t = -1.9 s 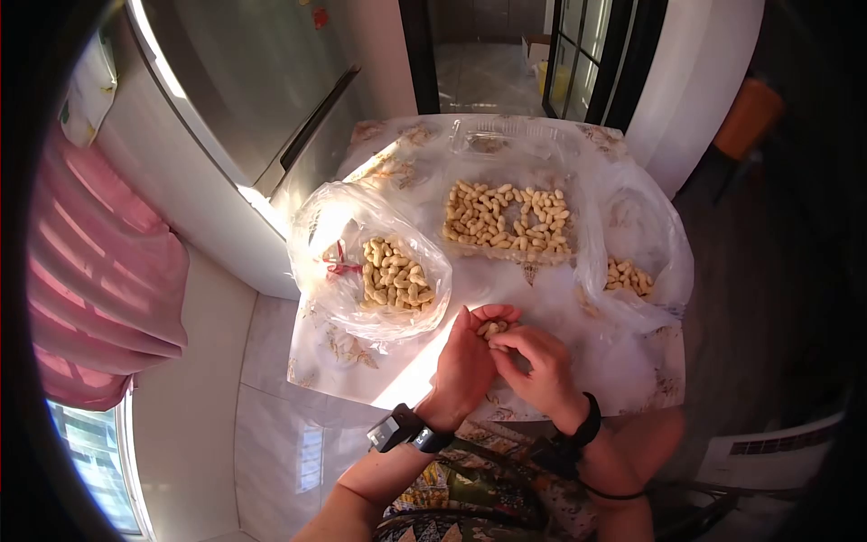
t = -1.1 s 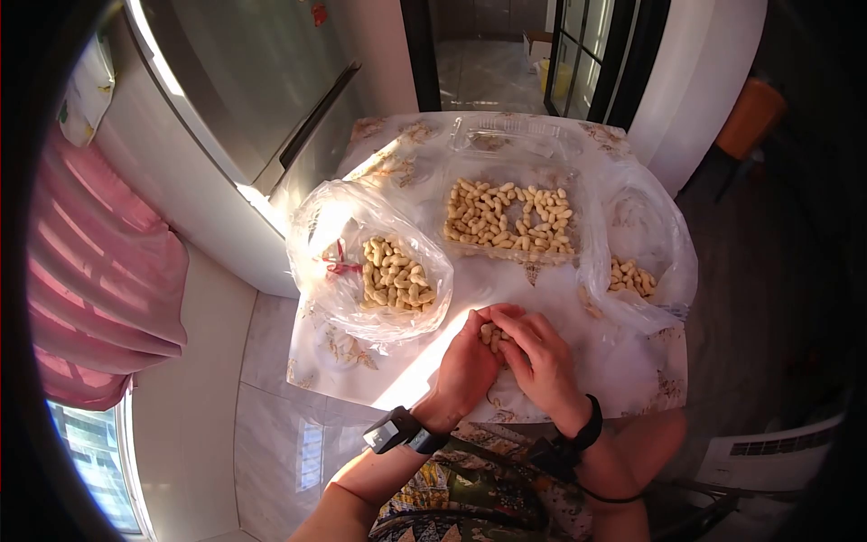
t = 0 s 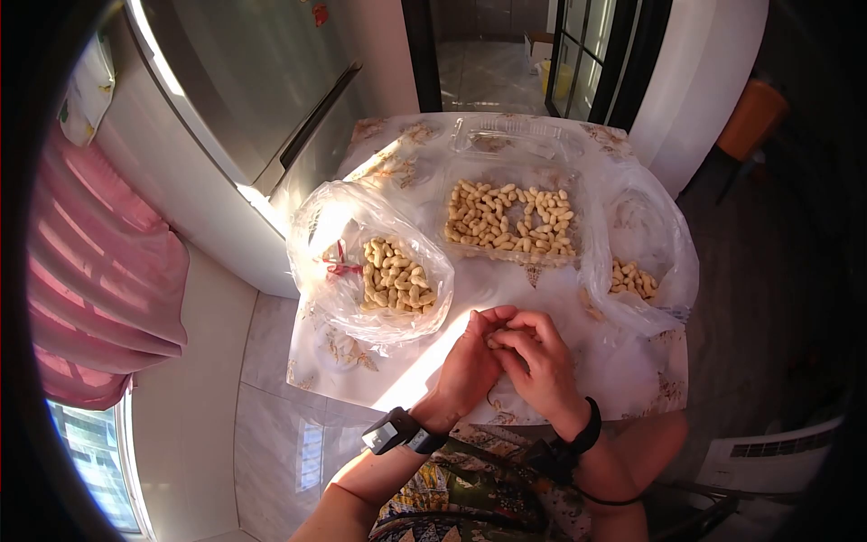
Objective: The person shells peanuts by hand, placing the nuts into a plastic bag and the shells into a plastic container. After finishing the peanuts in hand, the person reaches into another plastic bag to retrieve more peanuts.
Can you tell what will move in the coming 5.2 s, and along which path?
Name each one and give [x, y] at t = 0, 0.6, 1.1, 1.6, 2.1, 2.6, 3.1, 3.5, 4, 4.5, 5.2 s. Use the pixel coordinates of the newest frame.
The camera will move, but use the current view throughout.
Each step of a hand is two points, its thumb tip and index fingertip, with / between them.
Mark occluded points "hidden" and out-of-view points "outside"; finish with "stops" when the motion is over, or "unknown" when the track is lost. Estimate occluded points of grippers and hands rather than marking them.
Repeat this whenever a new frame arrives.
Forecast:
peanut in shell: hidden [519, 334] [517, 331] [514, 333] [514, 334] [515, 334] [517, 333] [516, 332] [532, 325] [426, 299] hidden
left hand: [470, 312]/[515, 311] [507, 335]/[521, 329] [504, 333]/[512, 329] [497, 330]/[506, 335] [495, 326]/[506, 337] [494, 326]/[505, 336] [499, 332]/[510, 328] [499, 332]/[509, 327] [502, 340]/[509, 327] [490, 333]/[506, 321] unknown
right hand: [499, 350]/[501, 335] [523, 338]/[520, 324] [524, 337]/[527, 324] [520, 338]/[526, 331] [519, 337]/[524, 333] [519, 338]/[523, 333] [521, 338]/[525, 328] [522, 337]/[525, 327] [539, 332]/[544, 320] [442, 311]/[444, 291] [500, 362]/[501, 349]

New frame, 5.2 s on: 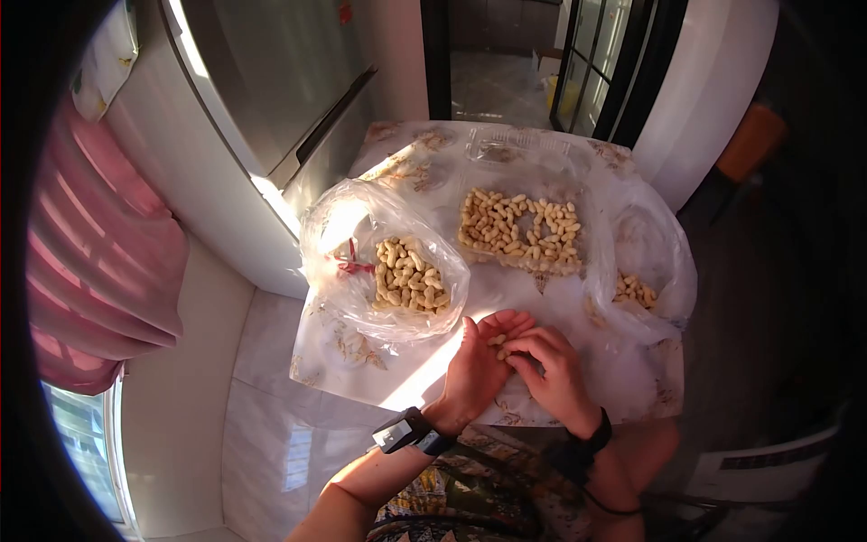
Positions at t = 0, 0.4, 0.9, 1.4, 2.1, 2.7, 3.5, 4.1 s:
peanut in shell: hidden hidden [520, 339] [527, 341] [525, 346] [677, 294] hidden hidden
right hand: [510, 363]/[512, 349] [516, 357]/[520, 346] [530, 348]/[536, 338] [532, 347]/[533, 335] [526, 353]/[533, 341] [671, 302]/[683, 291] [495, 304]/[500, 280] [533, 350]/[542, 340]

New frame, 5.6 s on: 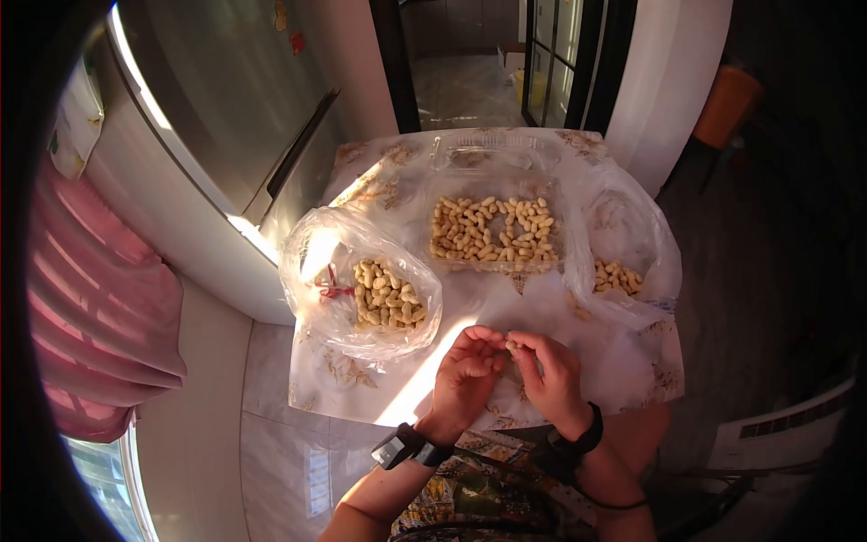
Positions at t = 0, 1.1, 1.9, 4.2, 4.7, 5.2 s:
peanut in shell: hidden [492, 347] [505, 349] [514, 348] stops
left hand: [489, 358]/[489, 333] [480, 343]/[488, 335] [492, 351]/[499, 345] [500, 350]/[509, 342] stops
right hand: [515, 348]/[516, 337] [525, 346]/[528, 335] [566, 331]/[572, 311] unknown

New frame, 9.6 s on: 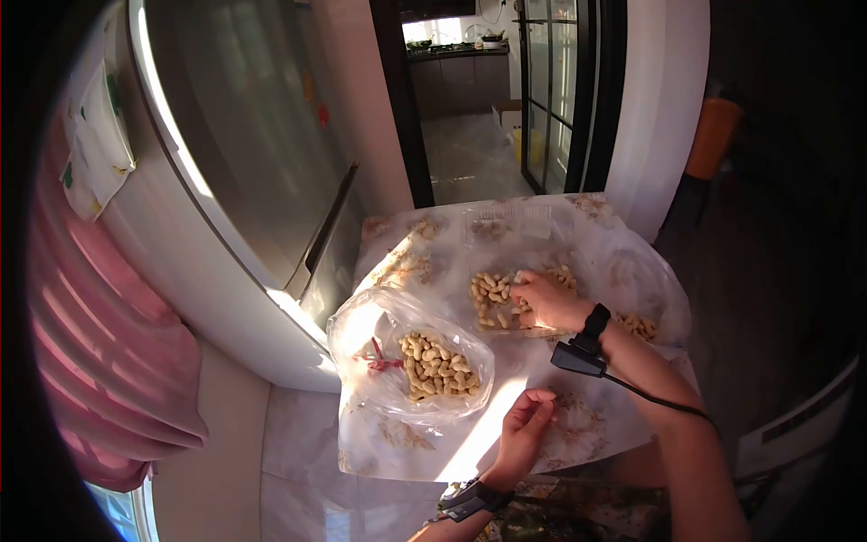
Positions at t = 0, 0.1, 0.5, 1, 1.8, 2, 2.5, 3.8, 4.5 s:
handful of peanuts: [519, 298] [524, 297] [534, 287] [536, 372] [532, 392] [534, 393] [537, 399] [549, 408] [547, 410]
left hand: [548, 403]/[551, 397] [549, 403]/[553, 397] [548, 404]/[551, 398] [494, 391]/[532, 370] [508, 381]/[529, 366] [512, 380]/[533, 364] [517, 388]/[538, 368] [539, 393]/[550, 387] [539, 393]/[548, 391]
right hand: [517, 321]/[518, 306] [524, 317]/[526, 303] [529, 288]/[542, 285] [523, 375]/[520, 377] [562, 381]/[561, 373] [551, 398]/[552, 378] [549, 398]/[555, 389] [565, 387]/[567, 374] [562, 393]/[566, 386]

